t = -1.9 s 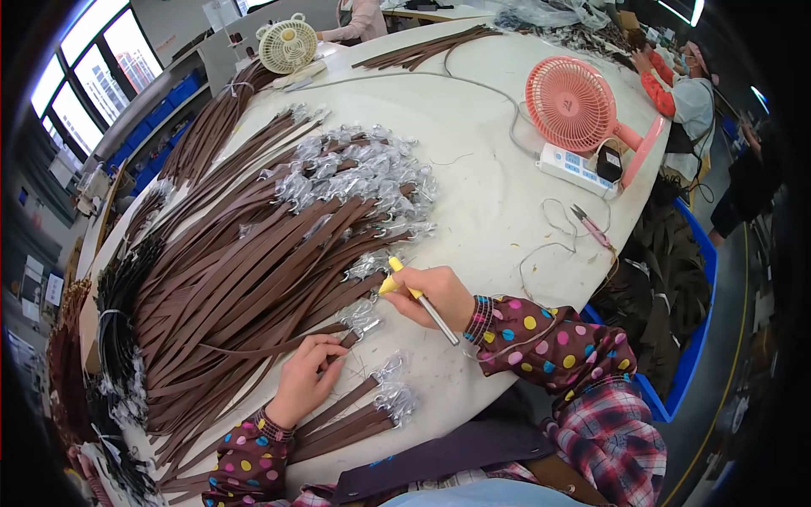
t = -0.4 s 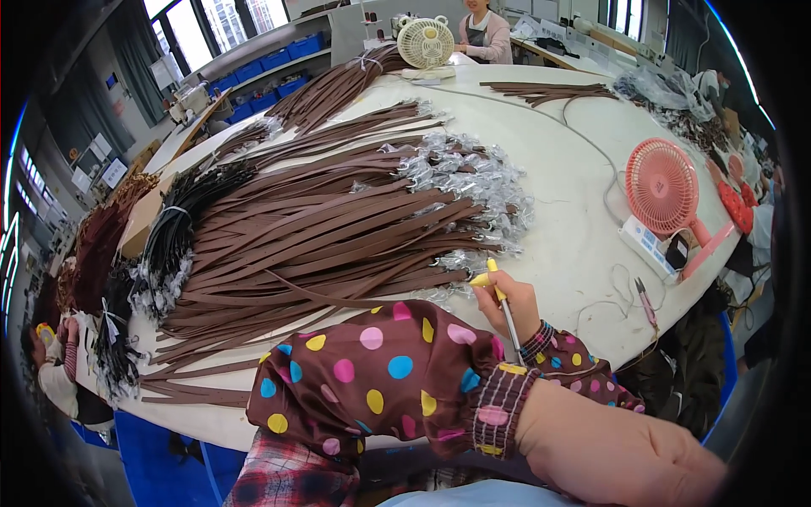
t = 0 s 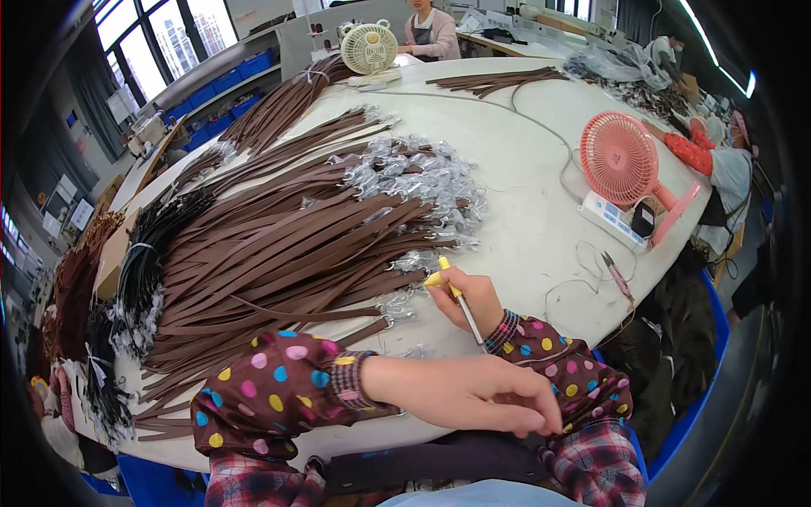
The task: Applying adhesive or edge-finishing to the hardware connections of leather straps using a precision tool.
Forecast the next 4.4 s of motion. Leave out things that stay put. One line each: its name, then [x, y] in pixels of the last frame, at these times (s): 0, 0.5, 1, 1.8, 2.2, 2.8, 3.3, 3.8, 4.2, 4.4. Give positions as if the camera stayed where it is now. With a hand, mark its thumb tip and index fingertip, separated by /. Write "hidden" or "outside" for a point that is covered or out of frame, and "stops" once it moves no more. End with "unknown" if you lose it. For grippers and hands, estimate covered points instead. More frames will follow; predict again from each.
yellow and silver corded heat pen: [461, 302] [459, 304] [459, 305] [456, 305] [457, 306] [467, 307] [467, 301] [434, 334] stops
brown leather strap with metal clasp: [348, 340] [348, 340] [348, 340] [348, 340] [348, 340] [348, 340] [279, 371] [284, 357] [288, 370] [291, 369]
left hand: [534, 426]/[552, 430] [419, 448]/[473, 447] [409, 469]/[443, 468] outside/[526, 471] outside/[500, 469] [421, 472]/[460, 453] [364, 346]/[358, 330] [361, 354]/[358, 349] [391, 352]/[382, 338] [396, 354]/[389, 344]
right hand: [433, 289]/[435, 282] [428, 295]/[431, 287] [429, 296]/[432, 287] [427, 296]/[430, 288] [426, 298]/[429, 288] [433, 291]/[431, 279] [425, 299]/[412, 294] [410, 333]/[401, 318] [414, 338]/[402, 318] [415, 328]/[403, 308]

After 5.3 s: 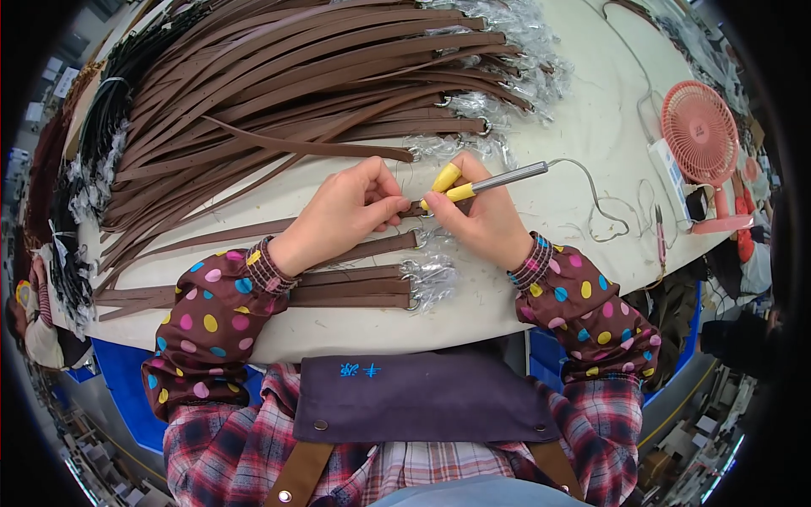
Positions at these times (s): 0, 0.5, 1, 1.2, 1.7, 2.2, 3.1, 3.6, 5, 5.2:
yellow and silver corded heat pen: [487, 184] [487, 188] [485, 190] [485, 190] [483, 191] [481, 192] [483, 189] [491, 188] [532, 185] [533, 182]
brown leather strap with metal clasp: [264, 228] [264, 229] [258, 230] [257, 230] [258, 230] [257, 230] [259, 231] [259, 229] [320, 255] [320, 255]
brown leather strap with metal clasp: [303, 147] [303, 147] [303, 147] [303, 147] [303, 147] [303, 147] [303, 147] [303, 147] [291, 141] [236, 173]
left hand: [403, 202]/[389, 201] [403, 200]/[391, 199] [404, 200]/[392, 198] [404, 200]/[392, 198] [404, 201]/[392, 198] [403, 200]/[391, 198] [402, 192]/[386, 193] [401, 201]/[390, 184] [239, 162]/[219, 144] [48, 212]/[66, 206]
right hand: [427, 200]/[442, 189] [428, 201]/[448, 191] [425, 203]/[449, 195] [425, 204]/[448, 195] [425, 205]/[448, 197] [424, 205]/[446, 196] [424, 198]/[446, 190] [432, 191]/[445, 181] [479, 171]/[491, 151] [480, 169]/[494, 156]

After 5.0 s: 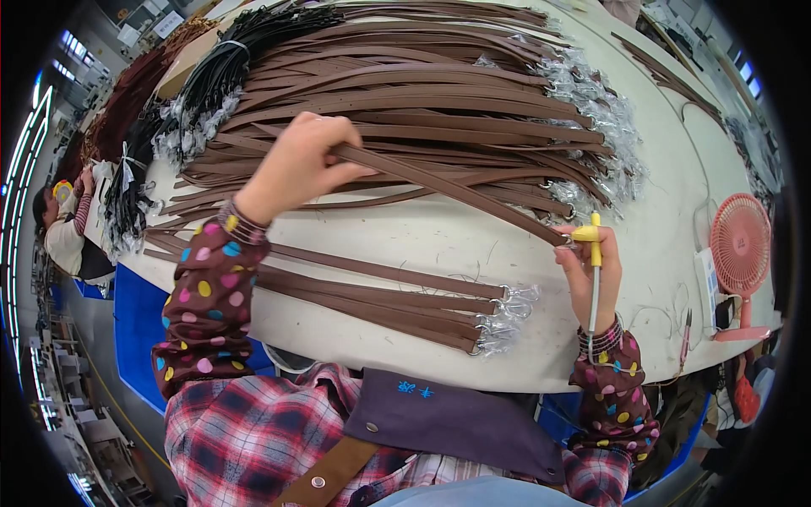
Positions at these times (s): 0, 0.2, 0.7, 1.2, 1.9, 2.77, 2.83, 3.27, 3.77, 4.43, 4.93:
yellow and silver corded heat pen: [596, 270] [597, 267] [555, 283] [548, 275] [574, 275] [565, 261] [565, 261] [563, 261] [560, 261] [573, 255] [562, 254]
brown leather strap with metal clasp: [412, 175] [364, 186] [363, 249] [357, 250] [361, 250] [357, 251] stops
left hand: [359, 175]/[345, 152] [149, 134]/[168, 139] [217, 201]/[206, 198] [483, 263]/[485, 242] [495, 274]/[494, 261] [495, 257]/[487, 251] stops
right hand: [557, 248]/[571, 234] [558, 246]/[572, 238] [524, 274]/[527, 253] [522, 272]/[531, 248] [541, 258]/[544, 238] [519, 263]/[536, 255] [519, 263]/[535, 256] unknown

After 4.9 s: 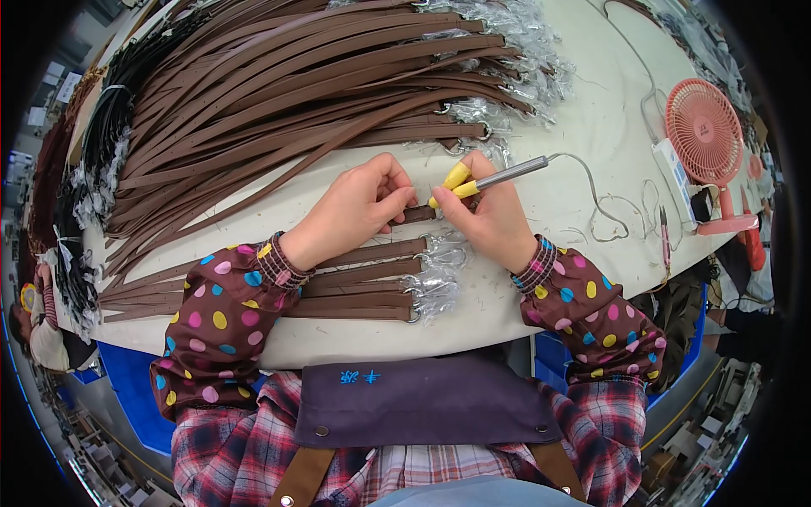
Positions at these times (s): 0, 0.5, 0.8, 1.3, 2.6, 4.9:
yellow and silver corded heat pen: [488, 181] [487, 181] [487, 182] [480, 209] [495, 175] [483, 188]

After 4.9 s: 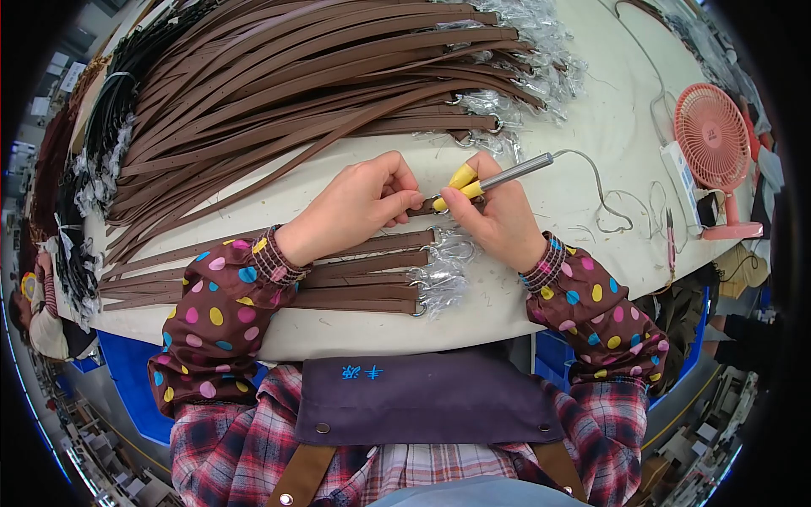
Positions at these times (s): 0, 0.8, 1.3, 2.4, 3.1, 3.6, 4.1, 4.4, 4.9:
yellow and silver corded heat pen: [493, 181] [494, 178] [494, 178] [499, 261] [561, 179] [507, 211] [496, 208] [480, 209] [486, 210]
brown leather strap with metal clasp: [264, 234] [264, 232] hidden [265, 261] [293, 256] stops
brown leather strap with metal clasp: [308, 155] [308, 155] [308, 155] [308, 155] [342, 187] [311, 184] [298, 197] [286, 222] [279, 223]
right hand: [443, 194]/[462, 184] [443, 188]/[462, 179] [442, 189]/[462, 180] [459, 275]/[461, 234] [522, 160]/[531, 136] [481, 212]/[484, 183] [475, 200]/[473, 185] [457, 203]/[452, 189] [459, 205]/[459, 189]

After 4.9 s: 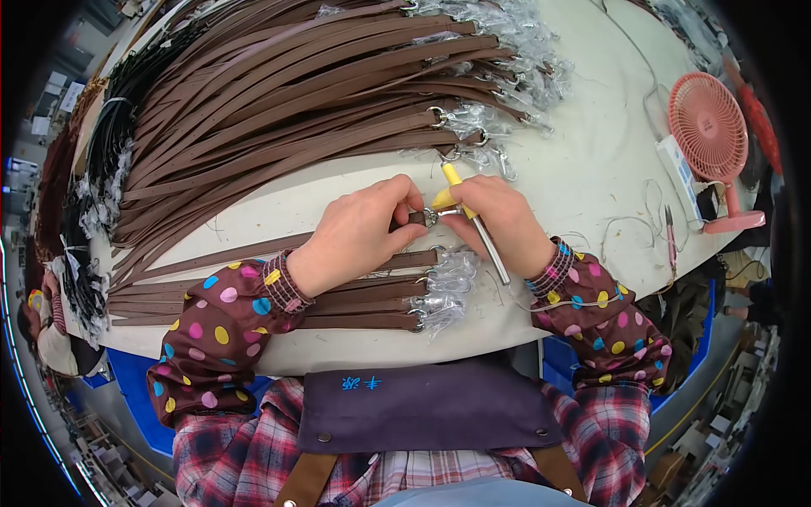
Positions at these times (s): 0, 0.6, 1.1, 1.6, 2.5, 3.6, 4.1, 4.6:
yellow and silver corded heat pen: [476, 222] [483, 184] [483, 192] [480, 192] [479, 189] [495, 195] [477, 219] [509, 190]
left hand: [419, 234]/[409, 209] [402, 212]/[390, 214] [405, 213]/[393, 212] unknown
right hand: [451, 219]/[448, 202] [429, 201]/[440, 193] [429, 212]/[448, 196] [426, 212]/[448, 196] [425, 205]/[449, 194] [440, 198]/[449, 186] [445, 207]/[440, 186] [461, 190]/[448, 181]

